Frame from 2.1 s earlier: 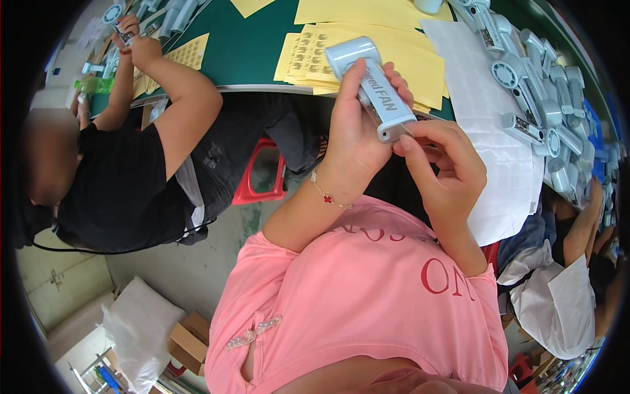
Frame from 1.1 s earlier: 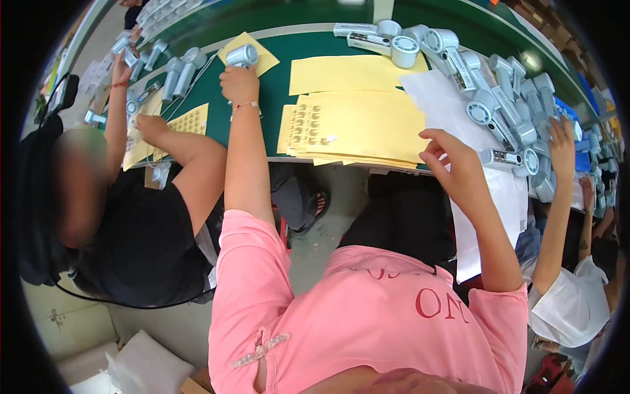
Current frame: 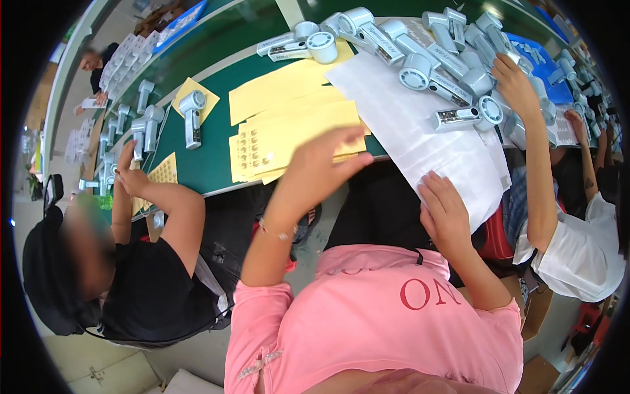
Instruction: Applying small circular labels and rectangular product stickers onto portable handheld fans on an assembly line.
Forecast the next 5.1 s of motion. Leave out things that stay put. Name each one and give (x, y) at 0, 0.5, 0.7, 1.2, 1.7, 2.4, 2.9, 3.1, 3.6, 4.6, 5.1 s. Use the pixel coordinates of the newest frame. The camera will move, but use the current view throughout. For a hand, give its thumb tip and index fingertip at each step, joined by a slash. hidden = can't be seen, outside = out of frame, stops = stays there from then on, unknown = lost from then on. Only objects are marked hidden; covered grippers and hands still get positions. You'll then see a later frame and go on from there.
white glossy backing sheet: (418, 133) (426, 127) (425, 126) (455, 117) (377, 97) (308, 190) (356, 234) (346, 222) (321, 248) (321, 268) (309, 258)
light blue handheld fan: (433, 83) (433, 83) (433, 83) (431, 67) (429, 73) (426, 82) stops
left hand: (365, 160)/(361, 131) (386, 146)/(392, 153) (394, 99)/(401, 109) (406, 67)/(410, 64) (227, 24)/(242, 8) (234, 232)/(234, 193) (307, 247)/(321, 221) (289, 240)/(276, 222) (284, 275)/(283, 261) (278, 292)/(273, 274) (242, 276)/(249, 266)
right hand: (425, 205)/(423, 182) (448, 175)/(447, 169) (442, 180)/(442, 171) (431, 79)/(428, 51) (431, 81)/(428, 55) (409, 244)/(369, 133) (384, 240)/(377, 204) (370, 224)/(370, 211) (343, 279)/(330, 254) (339, 258)/(328, 251) (354, 254)/(350, 242)

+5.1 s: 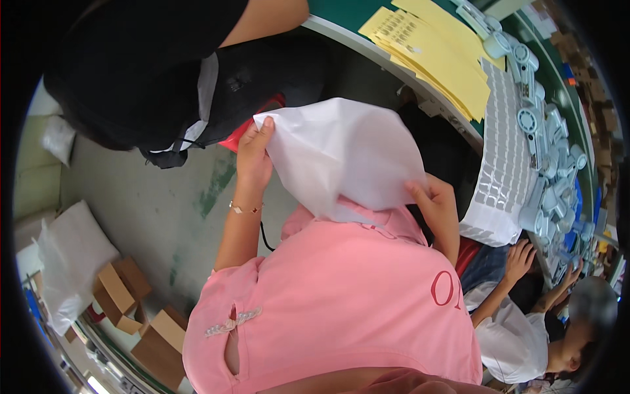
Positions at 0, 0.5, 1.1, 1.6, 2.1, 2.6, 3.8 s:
white glossy backing sheet: (340, 158) (345, 166) (389, 154) (405, 138) (413, 178) (412, 166) (418, 181)
left hand: (266, 117)/(278, 115) (290, 114)/(285, 119) (345, 86)/(340, 81) (371, 114)/(367, 87) (383, 128)/(368, 133) (374, 143)/(366, 143) (376, 164)/(364, 159)
right hand: (406, 186)/(405, 174) (426, 147)/(423, 139) (446, 150)/(438, 140) (430, 177)/(431, 155) (459, 190)/(458, 187) (469, 187)/(455, 155) (454, 190)/(451, 183)

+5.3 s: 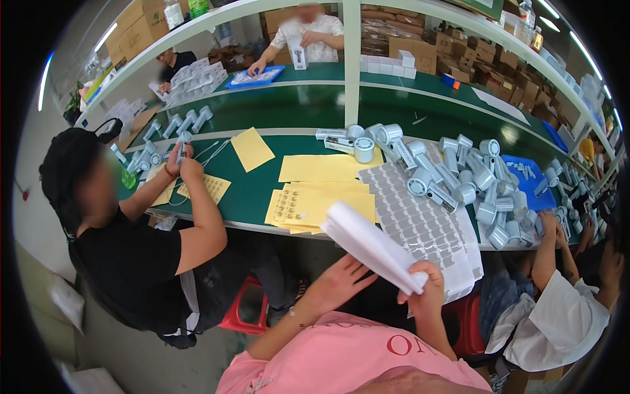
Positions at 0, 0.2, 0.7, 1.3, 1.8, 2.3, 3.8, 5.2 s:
white glossy backing sheet: (374, 246) (362, 240) (354, 225) (430, 42) outside outside hidden hidden
left hand: (333, 266)/(363, 249) (357, 255)/(373, 239) (355, 233)/(364, 223) (362, 198)/(379, 182) (357, 242)/(368, 234) unknown
right hand: (413, 271)/(408, 273) (396, 279)/(380, 269) (381, 279)/(388, 249) (454, 92)/(460, 96) outside outside (468, 143)/(449, 127) (444, 239)/(445, 235)

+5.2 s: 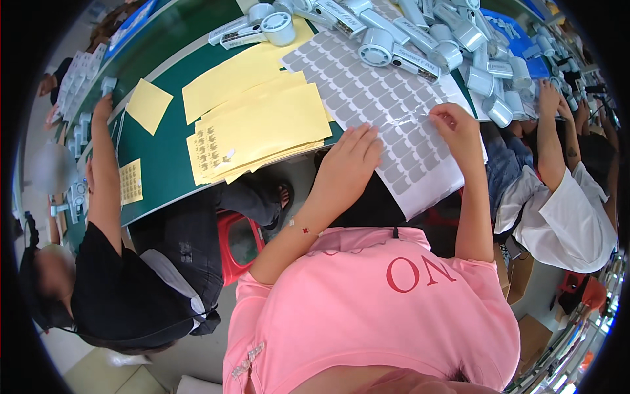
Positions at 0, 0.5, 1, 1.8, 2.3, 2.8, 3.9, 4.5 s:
light blue handheld fan: (398, 58) (398, 58) (393, 71) (218, 148) (191, 146) (226, 136) (223, 147) (237, 148)
small clear label with white tab: (228, 155) (228, 155) (228, 155) (228, 155) (228, 155) (237, 154) (218, 206) (223, 213)
left hand: (375, 160)/(379, 146) (376, 158)/(374, 143) (356, 121)/(358, 112) (210, 158)/(227, 136) (183, 144)/(192, 139) (221, 133)/(226, 133) (202, 139)/(239, 130) (215, 138)/(257, 128)
right hand: (432, 118)/(432, 112) (414, 74)/(416, 53) (413, 63)/(382, 75) (330, 131)/(323, 118) (306, 107)/(296, 104) (263, 147)/(262, 143) (263, 182)/(260, 177) (264, 190)/(261, 186)

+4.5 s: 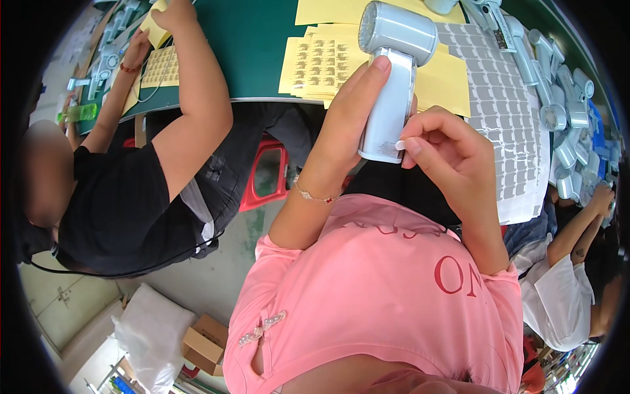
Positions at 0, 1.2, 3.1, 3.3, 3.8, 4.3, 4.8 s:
light blue handheld fan: (393, 79) (386, 80) (402, 88) (397, 94) (348, 18) (249, 0) (245, 2)
small clear label with white tab: (396, 146) (391, 152) (401, 164) (397, 177) hidden hidden hidden
left hand: (373, 53)/(411, 73) (371, 56)/(405, 72) (373, 51)/(417, 79) (369, 51)/(416, 76) (330, 8)/(335, 18) outside outside
right hand: (410, 141)/(405, 134) (409, 156)/(408, 145) (391, 220)/(352, 212) (407, 200)/(388, 168) (437, 155)/(429, 107) (488, 147)/(500, 111) (514, 162)/(517, 155)

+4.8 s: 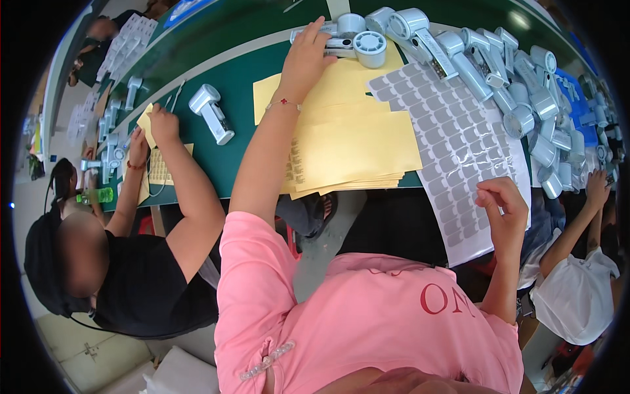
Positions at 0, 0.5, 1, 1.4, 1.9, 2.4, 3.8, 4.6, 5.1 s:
light blue handheld fan: (349, 46) (322, 80) (269, 114) (245, 147) (240, 157) (292, 158) (313, 154) (304, 156) (307, 169)
small grey sticker: hidden hidden hidden hidden hidden hidden hidden (427, 112) (479, 188)
left hand: (332, 55)/(334, 33) (302, 80)/(345, 84) (279, 131)/(297, 114) (238, 157)/(265, 125) (232, 170)/(255, 141) (273, 161)/(310, 143) (305, 146)/(330, 147) (280, 148)/(326, 143) (292, 156)/(324, 144)
right hand: (480, 193)/(481, 186) (461, 199)/(459, 192) (439, 204)/(435, 197) (339, 159)/(338, 156) (312, 165)/(312, 156) (441, 128)/(433, 118) (433, 120)/(420, 109) (434, 122)/(430, 115) (477, 190)/(475, 186)

